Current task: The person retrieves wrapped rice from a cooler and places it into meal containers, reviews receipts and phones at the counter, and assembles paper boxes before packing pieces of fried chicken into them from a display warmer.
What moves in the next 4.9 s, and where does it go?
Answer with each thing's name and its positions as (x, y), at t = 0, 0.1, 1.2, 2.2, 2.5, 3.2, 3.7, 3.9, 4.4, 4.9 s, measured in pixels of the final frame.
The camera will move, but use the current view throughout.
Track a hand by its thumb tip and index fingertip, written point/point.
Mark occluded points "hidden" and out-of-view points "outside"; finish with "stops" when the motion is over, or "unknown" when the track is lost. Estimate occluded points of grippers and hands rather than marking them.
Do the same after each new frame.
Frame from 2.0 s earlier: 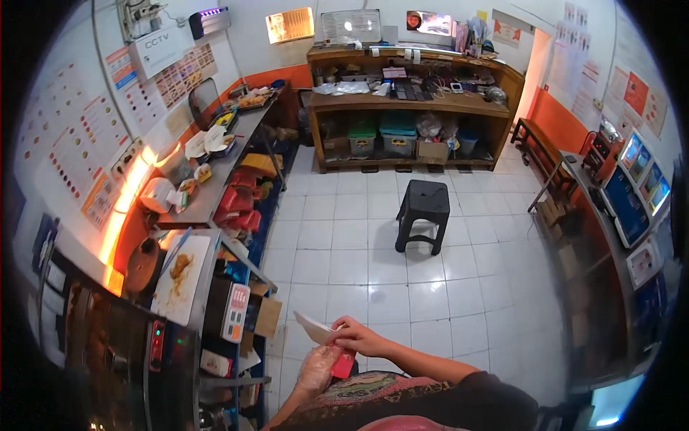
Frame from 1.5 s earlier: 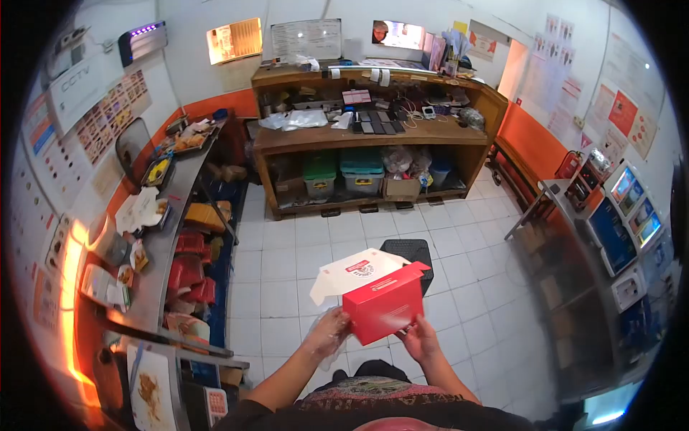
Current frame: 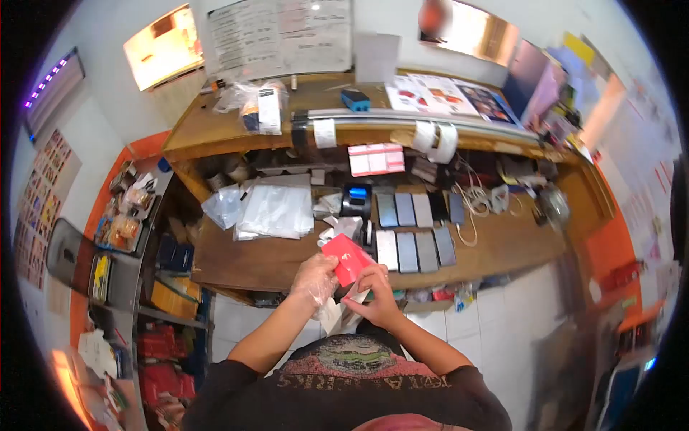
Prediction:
red and white paper meal box: (346, 269) (345, 236) (346, 187) (352, 198) (353, 198) (349, 198) (328, 201) (305, 206) (285, 226) (285, 223)
left hand: (337, 257)/(338, 253) (340, 228)/(339, 223) (333, 182)/(334, 169) (342, 185)/(349, 174) (345, 184)/(350, 174) (341, 184)/(346, 174) (317, 186)/(319, 176) (290, 189)/(289, 181) (267, 206)/(265, 203) (268, 199)/(263, 199)
right hand: (346, 301)/(359, 290) (359, 254)/(367, 244) (351, 199)/(356, 188) (428, 141)/(430, 125) (430, 137)/(431, 122) (443, 140)/(446, 125) (442, 134)/(447, 120) (413, 130)/(417, 121) (331, 136)/(338, 134) (331, 141)/(333, 137)

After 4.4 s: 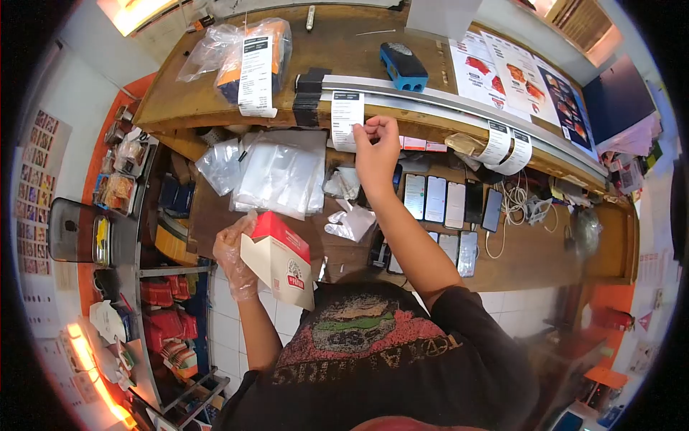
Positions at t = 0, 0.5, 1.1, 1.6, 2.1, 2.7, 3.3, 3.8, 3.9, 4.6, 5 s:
red and white paper meal box: (279, 256) (279, 250) (283, 242) (344, 286) (364, 318) (355, 336) (341, 353) (350, 320) (353, 314) (333, 327) (319, 300)
printed order receipt: (347, 121) (347, 127) (467, 92) (566, 75) (547, 40) (533, 19) (527, 11) hidden hidden hidden hidden
left hand: (255, 228)/(253, 221) (256, 217)/(251, 212) (242, 228)/(241, 218) (328, 260)/(322, 250) (334, 308)/(331, 299) (321, 349)/(318, 336) (318, 364)/(316, 350) (325, 337)/(328, 320) (329, 331)/(333, 314) (312, 343)/(314, 327) (291, 312)/(299, 299)
right hand: (355, 126)/(367, 123) (354, 134)/(358, 127) (467, 118)/(482, 74) (571, 84)/(578, 61) (552, 42)/(555, 30) (538, 21)/(539, 12) (537, 11)/(534, 4) (495, 223)/(488, 215) (436, 264)/(427, 259) (415, 274)/(409, 271) (417, 266)/(410, 261)

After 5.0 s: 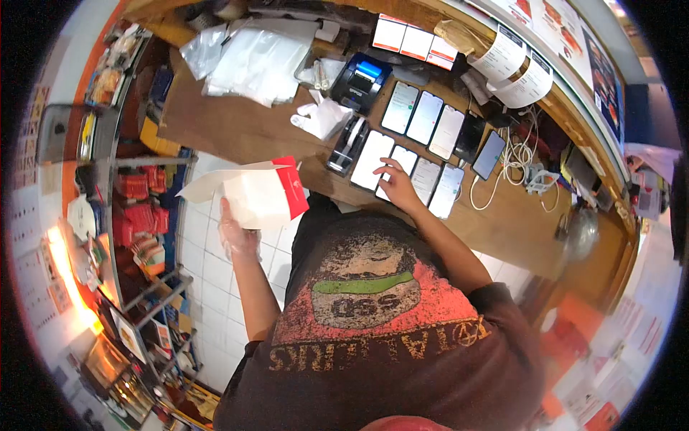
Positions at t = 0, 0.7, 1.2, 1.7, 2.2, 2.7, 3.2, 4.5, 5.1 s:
red and white paper meal box: (256, 193) (250, 134) (255, 139) stops
printed receipt with black header: hidden (362, 68) (361, 69) (367, 67) (371, 66) (372, 62) (373, 59) (375, 52) (296, 89)
left hand: (222, 200)/(237, 188) (214, 132)/(228, 134) (214, 123)/(230, 123) (218, 122)/(230, 124) stops
right hand: (381, 183)/(375, 176) (368, 118)/(370, 106) (368, 88)/(377, 77) (370, 83)/(379, 81) (378, 72)/(384, 71) (380, 65)/(386, 66) (384, 59)/(388, 59) (385, 49)/(390, 50) (303, 90)/(308, 82)

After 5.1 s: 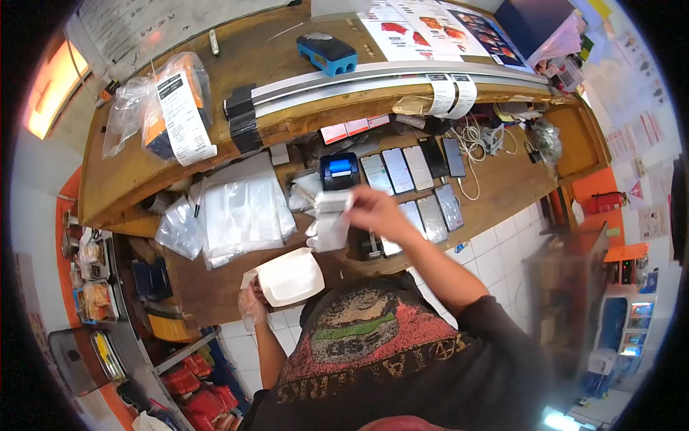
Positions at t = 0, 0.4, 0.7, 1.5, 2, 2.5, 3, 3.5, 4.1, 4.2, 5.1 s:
red and white paper meal box: (290, 277) (287, 275) (288, 275) (288, 276) (288, 276) (289, 277) (289, 278) (289, 278) (289, 276) (291, 277) (301, 334)
printed receipt with black header: (332, 219) (443, 90) (449, 79) (413, 109) (408, 97) stops
short printed kitchen ticket: hidden (342, 166) (342, 166) (342, 166) (342, 166) (342, 166) (342, 166) (340, 161) (346, 170) (349, 176) (286, 250)
left hand: (250, 283)/(260, 281) (250, 281)/(259, 280) (248, 284)/(259, 283) (249, 284)/(258, 281) (248, 283)/(258, 280) (248, 283)/(258, 280) (248, 284)/(257, 280) (249, 282)/(258, 281) (251, 285)/(259, 279) (255, 289)/(261, 281) (291, 356)/(289, 356)
right hand: (345, 216)/(344, 208) (479, 71)/(479, 58) (492, 59)/(487, 42) (427, 91)/(419, 83) (412, 95)/(414, 84) (409, 100)/(415, 81) (412, 118)/(418, 103) (351, 176)/(354, 155) (346, 181)/(349, 172) (349, 186)/(353, 176) (292, 257)/(292, 249)

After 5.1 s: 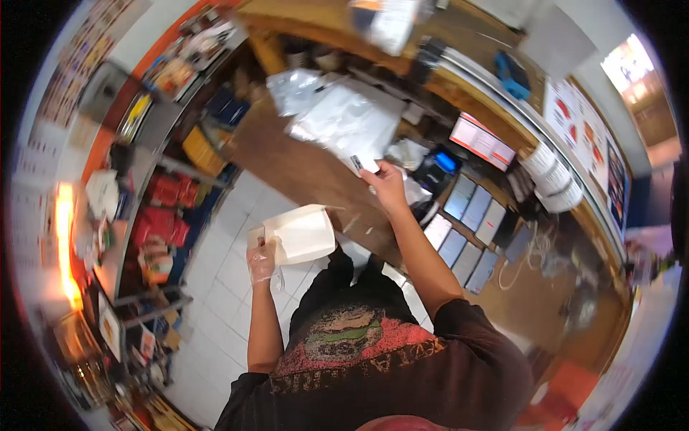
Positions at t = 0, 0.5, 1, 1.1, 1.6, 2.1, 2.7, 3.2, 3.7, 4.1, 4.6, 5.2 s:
red and white paper meal box: (298, 235) (230, 340) (195, 375) (190, 380) (186, 413) (164, 423) (157, 420) (148, 417) stops
short printed kitchen ticket: (364, 165) (138, 265) (123, 325) (122, 329) (113, 382) (110, 390) hidden hidden hidden hidden hidden hidden
left hand: (273, 241)/(272, 241) (215, 346)/(215, 342) (198, 389)/(199, 386) (195, 393)/(197, 391) (193, 422)/(195, 421) (171, 430)/(171, 430) (162, 425)/(162, 423) (153, 424)/(153, 421) stops
right hand: (363, 173)/(368, 168) (124, 267)/(120, 254) (112, 328)/(107, 317) (112, 330)/(109, 325) (108, 383)/(108, 383) (109, 391)/(105, 390) unknown

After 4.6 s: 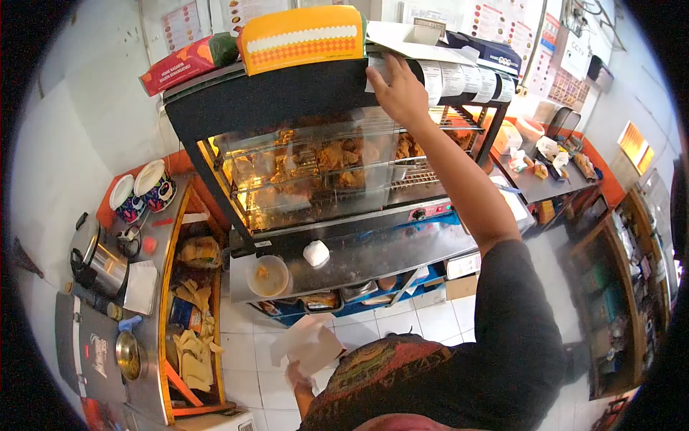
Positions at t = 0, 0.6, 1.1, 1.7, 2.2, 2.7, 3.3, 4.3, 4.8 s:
red and white paper meal box: (309, 345) (314, 346) (300, 350) (321, 337) (370, 268) (390, 242) (393, 236) stops
white paper-wrapped rice portion: (315, 254) (315, 254) (313, 252) (344, 258) (413, 276) (379, 247) hidden (386, 243) (386, 243)
fried chicken piece: hidden hidden hidden hidden hidden hidden (432, 142) (403, 236) (405, 238)
left hand: (298, 360)/(299, 357) (298, 359)/(298, 355) (288, 367)/(286, 362) (304, 352)/(302, 348) (353, 283)/(349, 275) (370, 254)/(368, 255) (439, 155)/(429, 138) (405, 238)/(396, 238) (380, 252)/(368, 243)
right hand: (370, 69)/(388, 53) (381, 108)/(375, 99) (305, 272)/(316, 247) (341, 267)/(350, 247) (414, 260)/(403, 267) (375, 253)/(390, 247) (467, 252)/(465, 248) (475, 236)/(471, 234) (464, 100)/(470, 90)

